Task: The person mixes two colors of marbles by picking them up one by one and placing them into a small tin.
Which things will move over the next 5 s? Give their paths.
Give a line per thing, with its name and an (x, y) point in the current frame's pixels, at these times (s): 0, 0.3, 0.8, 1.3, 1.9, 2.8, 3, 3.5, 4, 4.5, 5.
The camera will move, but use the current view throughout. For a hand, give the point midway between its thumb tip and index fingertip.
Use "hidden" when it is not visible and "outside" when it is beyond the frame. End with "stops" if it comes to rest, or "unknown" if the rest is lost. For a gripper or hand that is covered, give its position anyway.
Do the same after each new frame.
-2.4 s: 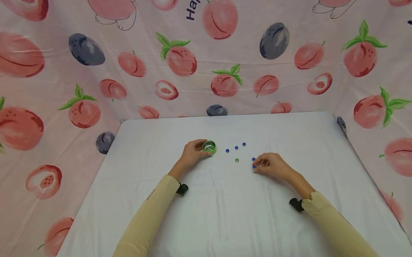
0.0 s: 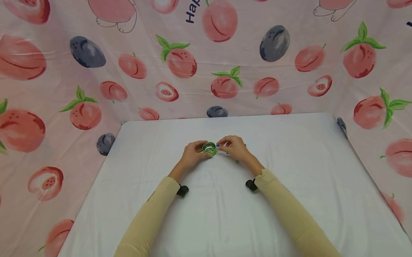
blue marble: (253, 161) (253, 161) (253, 161) (253, 161) (253, 161) (253, 161) (253, 161) (253, 161) (253, 161) (250, 157) (245, 151)
right hand: (210, 146) (208, 146) (207, 148) (208, 146) (219, 147) (238, 153) (241, 154) (245, 160) (246, 161) (243, 157) (238, 152)

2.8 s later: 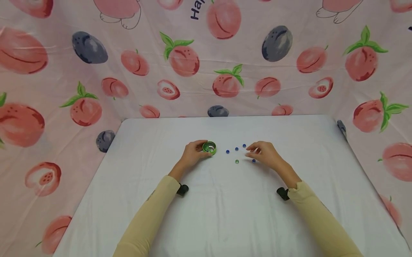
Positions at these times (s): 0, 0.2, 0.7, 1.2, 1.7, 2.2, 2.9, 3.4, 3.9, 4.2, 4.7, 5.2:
blue marble: (254, 161) (254, 161) (254, 161) (254, 161) (251, 157) (245, 151) (234, 147) (224, 146) (218, 146) (215, 146) stops
right hand: (239, 153) (242, 154) (245, 160) (246, 160) (244, 157) (239, 152) (227, 148) (217, 147) (211, 146) (209, 146) stops

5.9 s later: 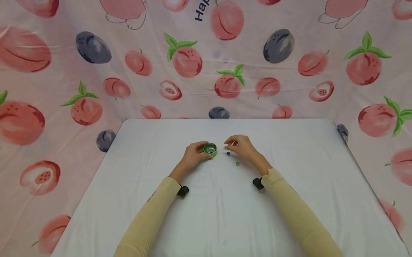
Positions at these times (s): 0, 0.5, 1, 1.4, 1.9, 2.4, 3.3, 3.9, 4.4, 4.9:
blue marble: (245, 148) (245, 148) (245, 148) (245, 148) (245, 148) (245, 147) (236, 146) (226, 146) (220, 146) (217, 146)
right hand: (218, 146) (228, 143) (235, 144) (238, 146) (237, 148) (237, 148) (229, 146) (219, 146) (213, 146) (209, 147)

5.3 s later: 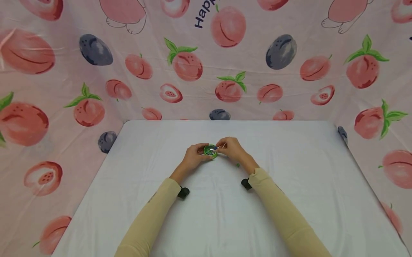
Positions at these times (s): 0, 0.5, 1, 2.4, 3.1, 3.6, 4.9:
blue marble: (238, 153) (238, 153) (238, 153) (238, 152) (234, 148) (229, 147) (215, 149)
right hand: (209, 149) (215, 146) (224, 147) (230, 153) (227, 149) (222, 148) (209, 150)

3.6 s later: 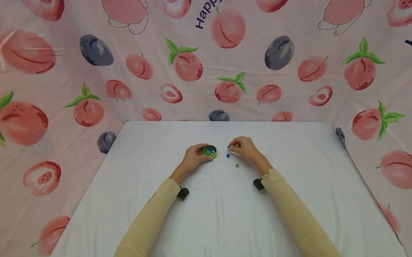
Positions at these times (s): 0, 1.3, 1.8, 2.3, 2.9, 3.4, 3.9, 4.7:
blue marble: (229, 147) (215, 150) hidden hidden hidden hidden hidden hidden
blue marble: (228, 156) (228, 156) (228, 156) (228, 156) (228, 156) (228, 155) (227, 153) (219, 149)
right hand: (221, 148) (209, 150) (209, 150) (215, 150) (220, 154) (220, 156) (219, 154) (211, 149)

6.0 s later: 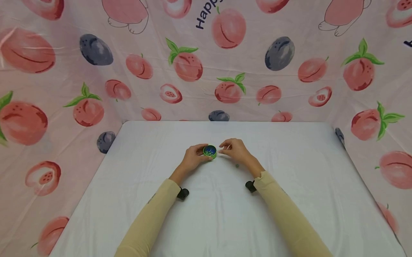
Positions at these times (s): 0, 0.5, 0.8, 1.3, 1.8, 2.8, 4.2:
green marble: (237, 166) (237, 166) (237, 166) (238, 165) (236, 161) (220, 148) (215, 150)
right hand: (213, 149) (222, 159) (227, 164) (229, 166) (229, 162) (213, 150) (208, 151)

